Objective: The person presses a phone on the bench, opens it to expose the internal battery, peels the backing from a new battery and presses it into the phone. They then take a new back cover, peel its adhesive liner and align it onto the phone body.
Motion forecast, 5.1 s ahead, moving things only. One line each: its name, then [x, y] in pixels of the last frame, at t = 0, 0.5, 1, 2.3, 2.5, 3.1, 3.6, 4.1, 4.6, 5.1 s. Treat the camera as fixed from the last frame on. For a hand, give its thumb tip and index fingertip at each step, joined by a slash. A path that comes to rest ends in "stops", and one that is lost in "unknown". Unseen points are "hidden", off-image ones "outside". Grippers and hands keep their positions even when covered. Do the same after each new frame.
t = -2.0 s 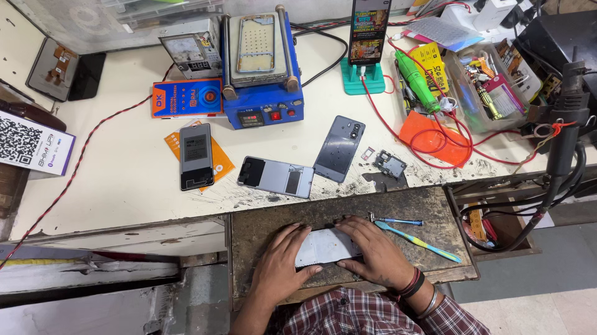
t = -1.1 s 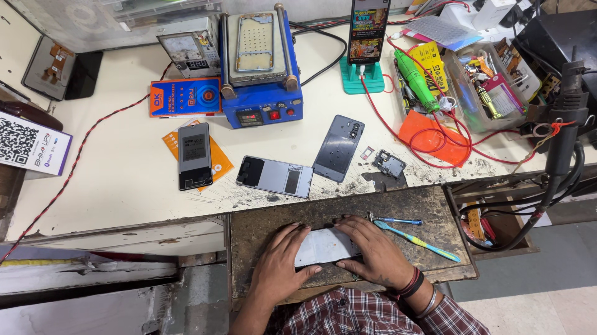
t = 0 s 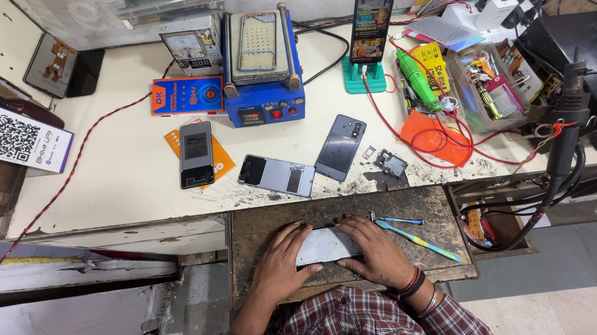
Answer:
opened phone body with battery: [327, 245] [326, 246] [328, 245] [330, 255] [333, 252] [335, 254] [335, 255] [334, 256] [332, 253] [334, 249]
green phone stand: [364, 75] [364, 75] [364, 75] [364, 75] [364, 75] [372, 68] [366, 60] [365, 49] [362, 35] hidden
left hand: [322, 272]/[306, 226] [323, 271]/[306, 227] [323, 272]/[307, 228] [326, 280]/[310, 239] [327, 278]/[312, 235] [331, 281]/[318, 238] [331, 280]/[317, 239] [328, 281]/[314, 240] [328, 277]/[315, 235] [329, 275]/[316, 232]
right hand: [339, 266]/[339, 224] [339, 266]/[338, 226] [340, 264]/[340, 227] [362, 88]/[376, 50] [372, 100]/[386, 72] [355, 82]/[359, 64] [347, 70]/[351, 51] [340, 60]/[348, 38] [330, 58]/[341, 31] [356, 98]/[365, 63]

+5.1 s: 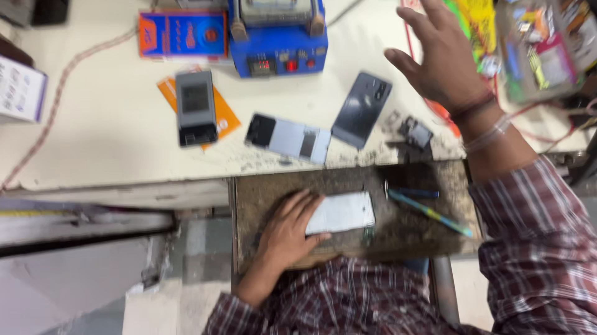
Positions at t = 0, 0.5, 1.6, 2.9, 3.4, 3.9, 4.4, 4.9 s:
opened phone body with battery: [336, 213] [336, 216] [356, 219] [270, 245] [271, 243] [275, 234] [295, 214] [304, 210]
replacement screen panel with black OUD HD++ film: [196, 108] [196, 108] [196, 108] [210, 94] [213, 92] [238, 84] [341, 137] [372, 146]
left hand: [330, 238]/[319, 195] [329, 246]/[316, 204] [322, 227]/[311, 201] [250, 242]/[278, 215] [249, 240]/[277, 214] [261, 228]/[283, 201] [284, 206]/[314, 183] [299, 205]/[327, 183]
right hand: [380, 51]/[397, 6] [399, 216]/[403, 192] [393, 236]/[396, 233] [197, 144]/[200, 96] [211, 133]/[195, 104] [267, 89]/[260, 60] [373, 167]/[357, 147] [387, 178]/[389, 155]

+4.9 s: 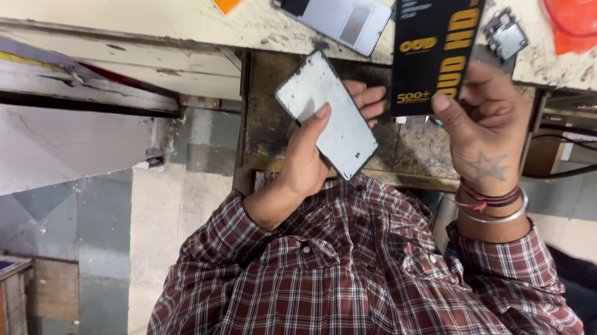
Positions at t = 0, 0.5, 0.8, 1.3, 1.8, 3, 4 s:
opened phone body with battery: [326, 114] [323, 100] [322, 98] [322, 97] [352, 114] [357, 125] [344, 114]
replacement screen panel with black OUD HD++ film: [434, 48] [380, 99] [371, 104] [365, 107] [356, 117] [358, 127] [344, 113]
left hand: [323, 107]/[360, 88] [292, 93]/[339, 70] [292, 94]/[339, 70] [296, 97]/[347, 74] [300, 102]/[384, 83] [306, 102]/[391, 103] [320, 89]/[375, 93]
right hand: [436, 95]/[449, 66] [401, 153]/[402, 121] [395, 156]/[395, 125] [394, 158]/[395, 127] [387, 160]/[388, 126] [366, 187]/[367, 143] [397, 160]/[392, 142]

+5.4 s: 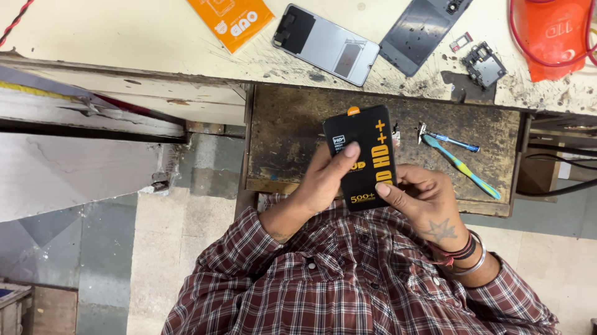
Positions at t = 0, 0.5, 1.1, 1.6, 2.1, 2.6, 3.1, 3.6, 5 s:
opened phone body with battery: [361, 158] [347, 141] [320, 151] [322, 157] [322, 158] [326, 163] [325, 165] [327, 166] [340, 151]
replacement screen panel with black OUD HD++ film: [361, 158] [335, 154] hidden hidden hidden hidden hidden hidden hidden
left hand: [355, 145]/[380, 132] [366, 173]/[349, 119] [322, 181]/[333, 120] [320, 187]/[340, 126] [319, 187]/[341, 127] [325, 193]/[347, 131] [327, 199]/[346, 136] [328, 199]/[351, 139] [334, 167]/[358, 125]
right hand: [380, 188]/[375, 180] [372, 170]/[373, 149] [393, 188]/[403, 174] [385, 189]/[389, 174] [376, 198]/[386, 182] [388, 204]/[387, 195] [389, 209]/[385, 198] [386, 210]/[386, 200] [381, 191]/[385, 172]

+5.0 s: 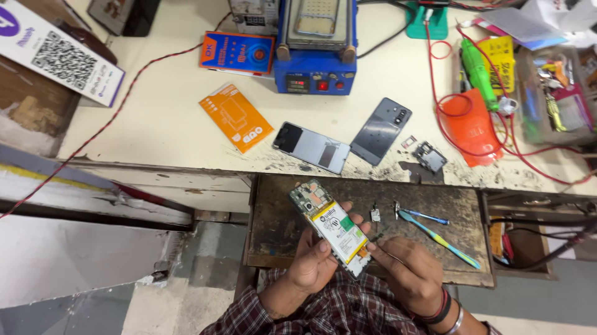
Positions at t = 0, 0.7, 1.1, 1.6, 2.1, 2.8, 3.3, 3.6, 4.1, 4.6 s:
right hand: [373, 266]/[371, 246] [374, 267]/[370, 250] [391, 251]/[395, 225] [382, 276]/[380, 269] [381, 282]/[369, 267] [375, 275]/[368, 266] [371, 278]/[377, 273] [365, 282]/[378, 257] [364, 278]/[368, 252] [375, 271]/[367, 256]

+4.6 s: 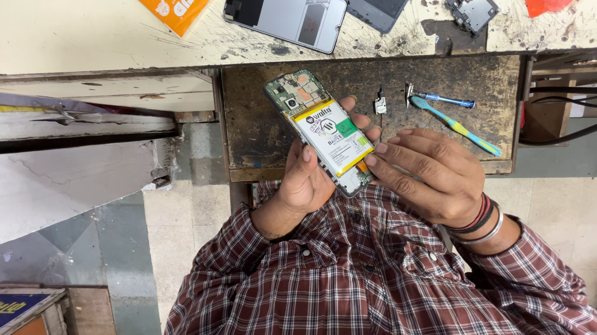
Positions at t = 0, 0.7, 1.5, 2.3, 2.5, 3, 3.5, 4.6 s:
right hand: [378, 173]/[370, 160] [369, 174]/[367, 155] [367, 181]/[378, 150] [367, 178]/[379, 159] [367, 180]/[373, 155] stops

